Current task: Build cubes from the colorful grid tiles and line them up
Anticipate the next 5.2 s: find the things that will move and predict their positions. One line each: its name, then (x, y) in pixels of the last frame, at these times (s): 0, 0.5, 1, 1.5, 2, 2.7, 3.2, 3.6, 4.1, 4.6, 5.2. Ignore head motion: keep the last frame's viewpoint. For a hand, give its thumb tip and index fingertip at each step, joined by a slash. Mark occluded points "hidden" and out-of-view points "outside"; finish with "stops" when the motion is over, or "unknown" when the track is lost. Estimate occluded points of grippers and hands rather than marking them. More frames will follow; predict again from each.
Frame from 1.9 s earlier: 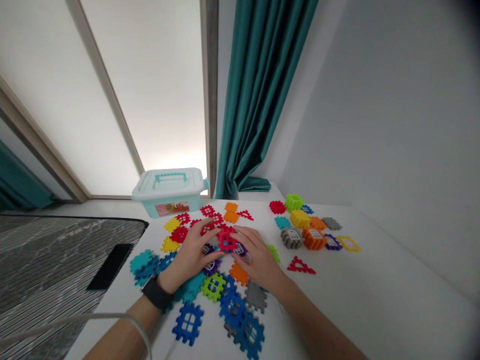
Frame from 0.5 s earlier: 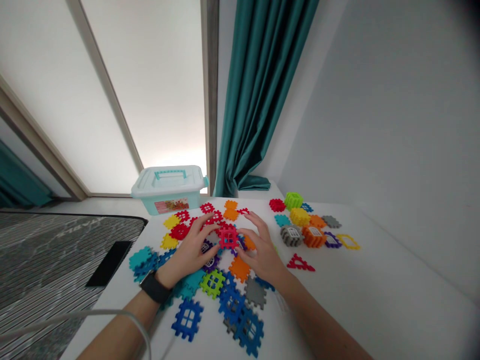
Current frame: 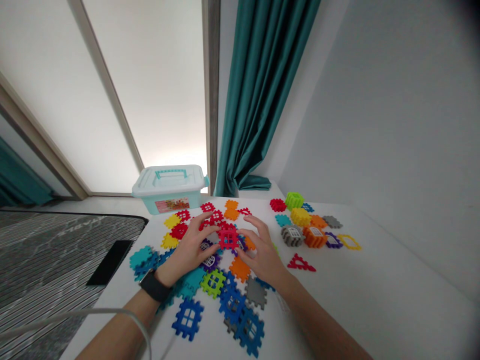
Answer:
red square window tile: (228, 236) (229, 236) (228, 238) (227, 239) (228, 242) (230, 240) (230, 241) (230, 241) (230, 239) (236, 229) (268, 211)
left hand: (216, 244)/(220, 231) (213, 243)/(220, 241) (217, 237)/(217, 242) (216, 239)/(213, 246) (218, 241)/(216, 247) (224, 246)/(225, 244) (222, 251)/(222, 234) (221, 251)/(222, 233) (217, 246)/(221, 232) (222, 235)/(227, 222) (257, 218)/(259, 209)
right hand: (240, 247)/(236, 234) (240, 247)/(238, 236) (240, 240)/(239, 244) (238, 242)/(237, 248) (240, 241)/(237, 240) (244, 242)/(238, 241) (235, 252)/(235, 231) (236, 252)/(237, 235) (236, 250)/(237, 234) (253, 235)/(247, 224) (297, 225)/(292, 216)

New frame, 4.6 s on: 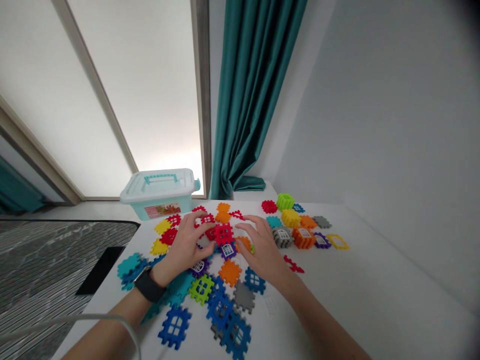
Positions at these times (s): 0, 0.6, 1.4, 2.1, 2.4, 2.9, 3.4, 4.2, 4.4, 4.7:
red square window tile: (223, 234) (254, 215) (270, 202) stops
left hand: (211, 240)/(216, 227) (246, 221)/(249, 212) (265, 207)/(265, 202) (266, 207)/(265, 202) (266, 207)/(265, 202) (265, 207)/(265, 203) (265, 207)/(264, 202) (261, 214)/(262, 208) (255, 223)/(256, 219) (238, 233)/(241, 230)
right hand: (240, 239)/(235, 228) (285, 227)/(280, 219) (309, 226)/(304, 218) (309, 228)/(304, 220) (308, 228)/(303, 220) (308, 228)/(303, 220) (307, 228)/(302, 220) (292, 231)/(286, 221) (283, 233)/(276, 222) (264, 238)/(256, 227)

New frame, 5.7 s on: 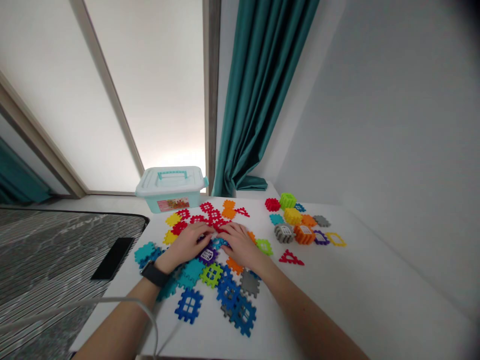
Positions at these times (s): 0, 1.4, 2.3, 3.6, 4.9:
light blue triangle tile: (217, 241) (221, 229) (222, 230) (221, 235) (225, 231)
right hand: (221, 247)/(216, 241) (233, 236)/(230, 230) (233, 235)/(229, 232) (234, 231)/(231, 236) (229, 238)/(227, 226)

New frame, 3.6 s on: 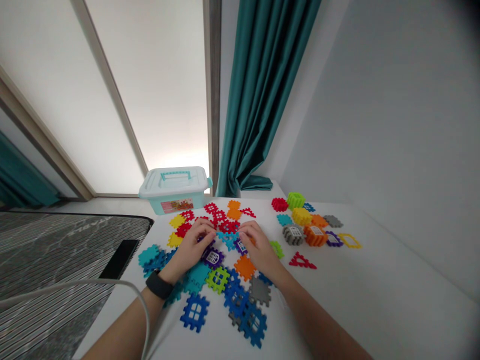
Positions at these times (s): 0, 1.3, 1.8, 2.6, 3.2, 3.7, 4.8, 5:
light blue triangle tile: (227, 237) (231, 233) (231, 235) (231, 237) (232, 236) (237, 235) (321, 263) (318, 263)
left hand: (215, 233)/(215, 239) (217, 238)/(221, 238) (219, 241)/(223, 239) (223, 244)/(226, 239) (223, 244)/(227, 236) (228, 243)/(232, 237) (297, 271)/(302, 264) (298, 273)/(304, 268)
right hand: (240, 233)/(237, 238) (235, 240)/(233, 227) (235, 241)/(232, 230) (232, 244)/(231, 232) (234, 243)/(235, 230) (239, 241)/(239, 228) (332, 271)/(328, 261) (331, 271)/(325, 255)

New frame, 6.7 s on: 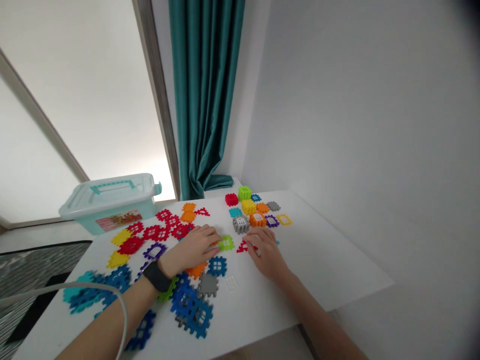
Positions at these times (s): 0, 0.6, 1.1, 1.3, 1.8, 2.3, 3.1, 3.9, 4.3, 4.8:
solid orange square tile: (209, 236) (209, 236) (207, 238) (204, 237) (196, 236) (189, 235) (193, 239) (191, 238) (190, 235) (201, 239)
left hand: (220, 250)/(223, 245) (194, 248)/(198, 245) (187, 244)/(193, 239) (185, 241)/(190, 237) (184, 238)/(187, 234) (183, 234)/(185, 230) (187, 243)/(189, 233) (187, 249)/(187, 234) (188, 245)/(183, 234) (190, 252)/(189, 238)
right hand: (250, 244)/(242, 242) (216, 245)/(209, 242) (209, 244)/(205, 236) (207, 245)/(202, 236) (200, 248)/(196, 235) (196, 246)/(192, 227) (200, 250)/(193, 231) (200, 248)/(193, 229) (199, 240)/(198, 235) (206, 229)/(206, 236)

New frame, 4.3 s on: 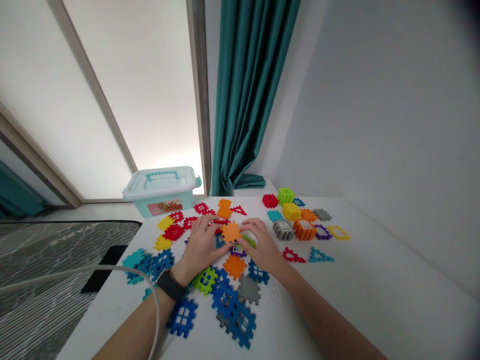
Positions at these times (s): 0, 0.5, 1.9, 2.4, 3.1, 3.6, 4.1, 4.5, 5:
solid orange square tile: (231, 232) (242, 238) (234, 234) (235, 234) (234, 233) (237, 233) (236, 238) (235, 235) (233, 232)
left hand: (228, 242)/(223, 230) (230, 249)/(229, 234) (226, 244)/(227, 227) (227, 244)/(227, 227) (227, 244)/(227, 227) (226, 235)/(228, 239) (227, 235)/(226, 246) (228, 237)/(229, 238) (230, 241)/(226, 232)
right hand: (240, 239)/(239, 234) (248, 229)/(247, 236) (239, 245)/(238, 225) (240, 245)/(238, 225) (241, 243)/(236, 226) (244, 234)/(240, 235) (243, 232)/(238, 233) (245, 236)/(239, 237) (243, 241)/(237, 235)

